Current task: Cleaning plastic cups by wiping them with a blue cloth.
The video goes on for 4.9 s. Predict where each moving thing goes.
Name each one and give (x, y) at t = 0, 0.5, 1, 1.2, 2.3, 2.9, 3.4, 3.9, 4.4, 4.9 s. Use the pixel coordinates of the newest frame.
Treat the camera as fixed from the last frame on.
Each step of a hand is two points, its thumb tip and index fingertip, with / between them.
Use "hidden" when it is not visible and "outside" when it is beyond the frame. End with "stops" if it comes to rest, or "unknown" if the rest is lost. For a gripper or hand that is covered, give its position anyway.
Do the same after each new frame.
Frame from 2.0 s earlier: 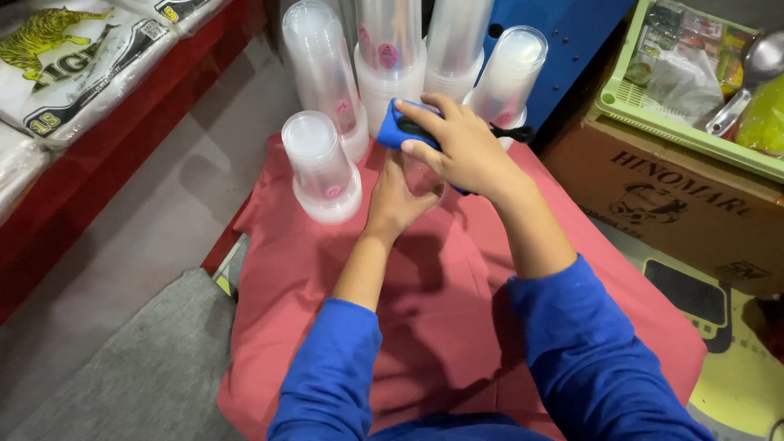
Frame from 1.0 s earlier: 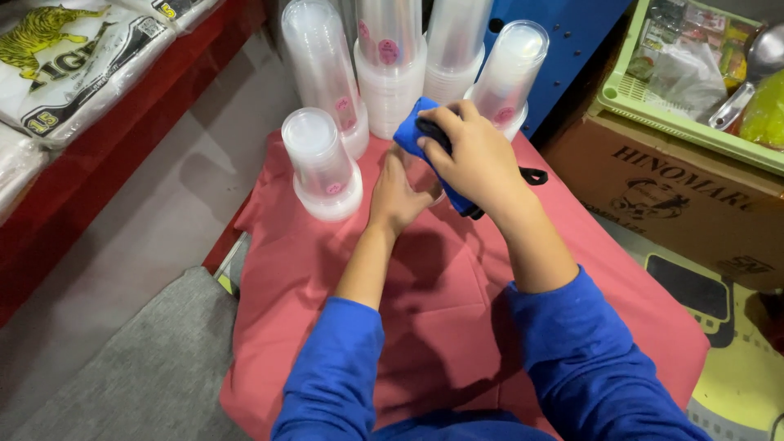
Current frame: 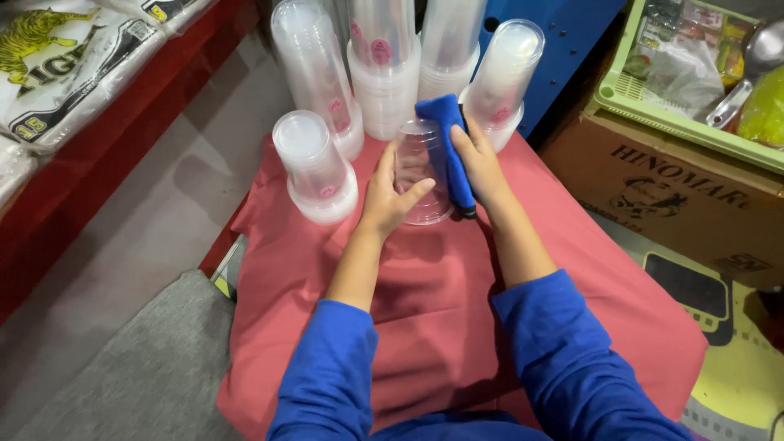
blue cloth with black trim: (451, 153) (449, 157) (448, 156) (447, 157) (448, 153) (456, 152) (469, 141) (450, 159) stops
clear plastic cup with pink sticker: (421, 172) (417, 166) (416, 169) (417, 170) (412, 155) (411, 164) (413, 160) (415, 169) stops
left hand: (432, 179)/(400, 134) (411, 164)/(397, 143) (393, 162)/(391, 132) (431, 181)/(391, 144) (432, 178)/(385, 135) (418, 174)/(388, 132) (413, 170)/(391, 130) (423, 176)/(394, 141) (405, 165)/(395, 142) (430, 180)/(409, 142)
right hand: (454, 126)/(447, 107) (445, 154)/(461, 109) (436, 170)/(456, 116) (441, 163)/(448, 115) (439, 167)/(465, 111) (456, 153)/(461, 107) (463, 164)/(497, 113) (439, 167)/(463, 118) (447, 162)/(463, 117) (447, 159)/(457, 115)

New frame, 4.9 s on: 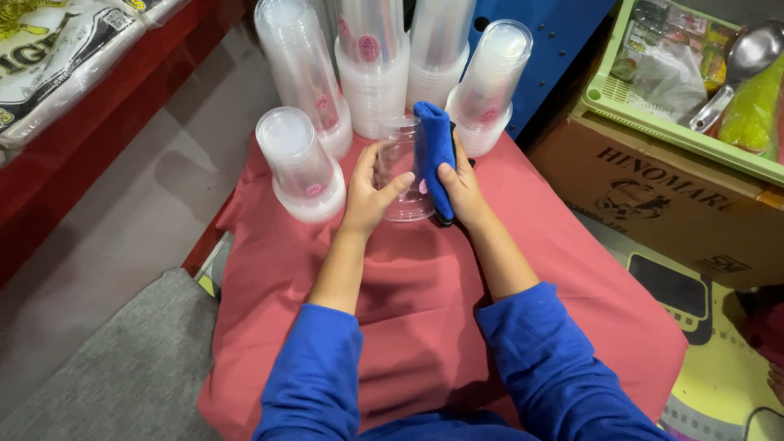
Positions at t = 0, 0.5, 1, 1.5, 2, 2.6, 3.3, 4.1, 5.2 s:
blue cloth with black trim: (435, 157) (435, 157) (436, 157) (437, 158) (438, 159) (439, 156) (450, 145) (431, 154) (429, 156)
left hand: (417, 178)/(396, 140) (413, 177)/(391, 143) (398, 170)/(390, 142) (405, 176)/(385, 139) (400, 173)/(385, 137) (422, 186)/(388, 135) (401, 168)/(373, 132) (408, 170)/(372, 133) (425, 184)/(377, 131)
right hand: (434, 158)/(444, 114) (434, 154)/(441, 109) (435, 156)/(443, 111) (436, 159)/(445, 117) (437, 157)/(446, 118) (429, 170)/(449, 125) (445, 171)/(472, 124) (423, 183)/(445, 122) (419, 180)/(440, 120)

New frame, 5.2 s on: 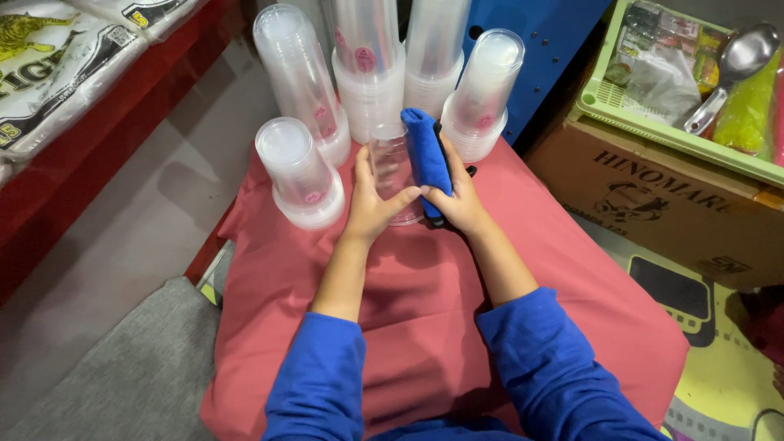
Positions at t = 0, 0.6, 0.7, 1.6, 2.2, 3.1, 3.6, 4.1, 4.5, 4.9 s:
left hand: (423, 190)/(375, 139) (398, 180)/(379, 145) (410, 182)/(375, 144) (417, 187)/(379, 144) (415, 184)/(377, 144) (400, 176)/(358, 140) (390, 174)/(366, 150) (418, 185)/(374, 151) (412, 181)/(376, 148) (401, 183)/(372, 146)

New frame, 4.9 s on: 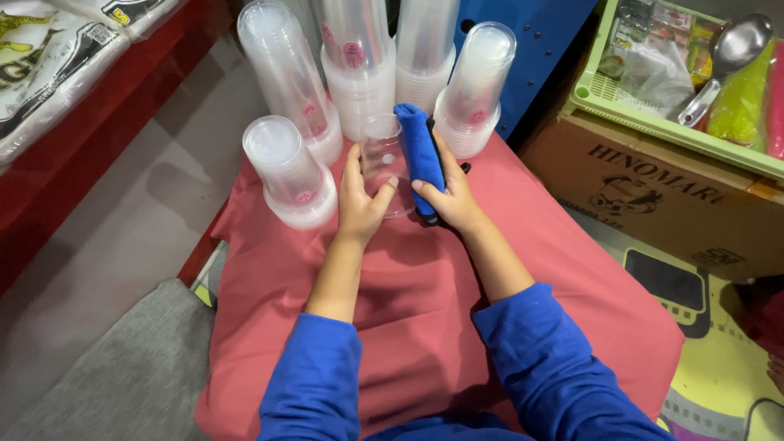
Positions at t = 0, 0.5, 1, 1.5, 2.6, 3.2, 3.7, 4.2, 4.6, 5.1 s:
left hand: (393, 181)/(363, 144) (391, 179)/(360, 137) (408, 182)/(359, 139) (410, 187)/(369, 138) (416, 186)/(367, 132) (413, 187)/(374, 143) (407, 179)/(369, 141) (413, 185)/(377, 144) (408, 180)/(368, 142) (409, 180)/(370, 141)

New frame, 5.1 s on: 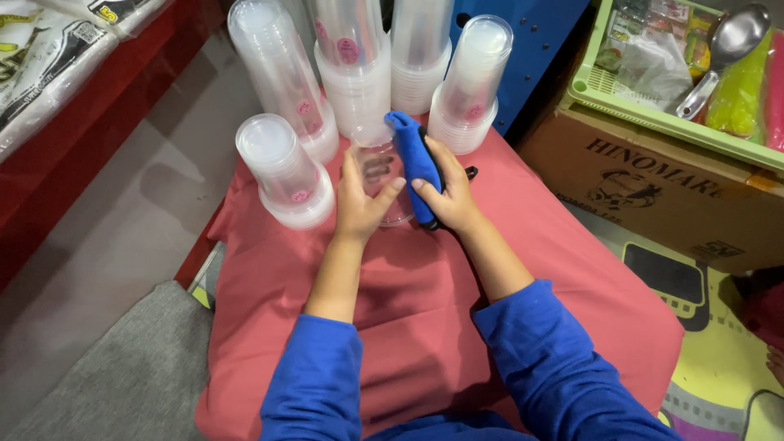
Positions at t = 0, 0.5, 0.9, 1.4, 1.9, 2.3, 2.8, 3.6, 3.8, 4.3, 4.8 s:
blue cloth with black trim: (418, 165) (423, 164) (421, 164) (445, 162) (447, 187) (461, 201) stops
clear plastic cup with pink sticker: (382, 175) (390, 175) (380, 168) (376, 164) (389, 185) (398, 194) (459, 121) (483, 57) (477, 71) stops
left hand: (406, 178)/(366, 139) (411, 184)/(375, 143) (409, 181)/(357, 136) (405, 182)/(349, 139) (393, 206)/(383, 146) (374, 220)/(390, 149) (386, 201)/(402, 153) (391, 192)/(409, 165) (392, 192)/(410, 167) (399, 190)/(412, 169) (405, 189)/(410, 169)
right hand: (412, 180)/(420, 138) (415, 173)/(422, 132) (412, 172)/(420, 132) (446, 184)/(451, 142) (443, 228)/(436, 173) (430, 239)/(419, 164) (460, 196)/(500, 101) (458, 105)/(512, 57) (454, 122)/(501, 71) (452, 125)/(502, 74) (456, 158)/(514, 95)

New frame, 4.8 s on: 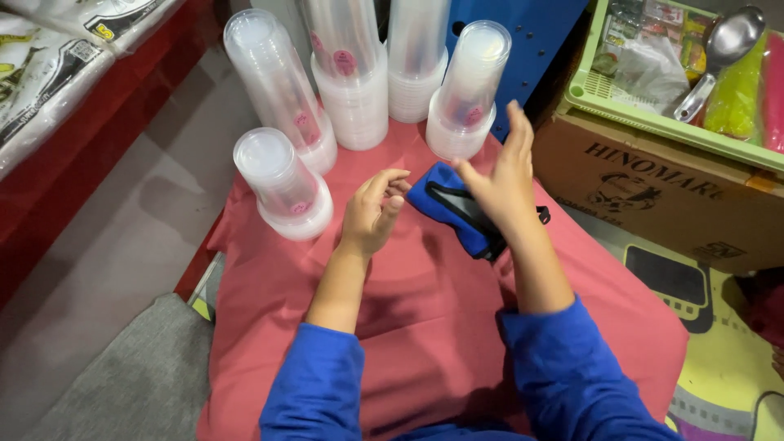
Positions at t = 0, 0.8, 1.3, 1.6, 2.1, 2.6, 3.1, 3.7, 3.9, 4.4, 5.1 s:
clear plastic cup with pink sticker: (279, 175) (279, 175) (279, 175) (279, 175) (279, 175) (281, 180) (285, 178) (269, 159) (261, 150) (239, 124) (402, 180)
left hand: (403, 197)/(408, 176) (412, 240)/(405, 224) (323, 223)/(237, 189) (323, 228)/(252, 190) (320, 231)/(259, 193) (333, 236)/(251, 188) (316, 218)/(267, 184) (304, 200)/(249, 166) (301, 193)/(246, 161) (295, 167)/(215, 128) (423, 226)/(366, 172)
right hand: (454, 164)/(511, 101) (426, 218)/(425, 180) (425, 218)/(425, 180) (425, 219)/(427, 181) (313, 240)/(321, 160) (303, 242)/(315, 169) (301, 245)/(318, 172) (300, 242)/(315, 175) (296, 242)/(315, 173) (300, 241)/(319, 175) (422, 217)/(446, 168)

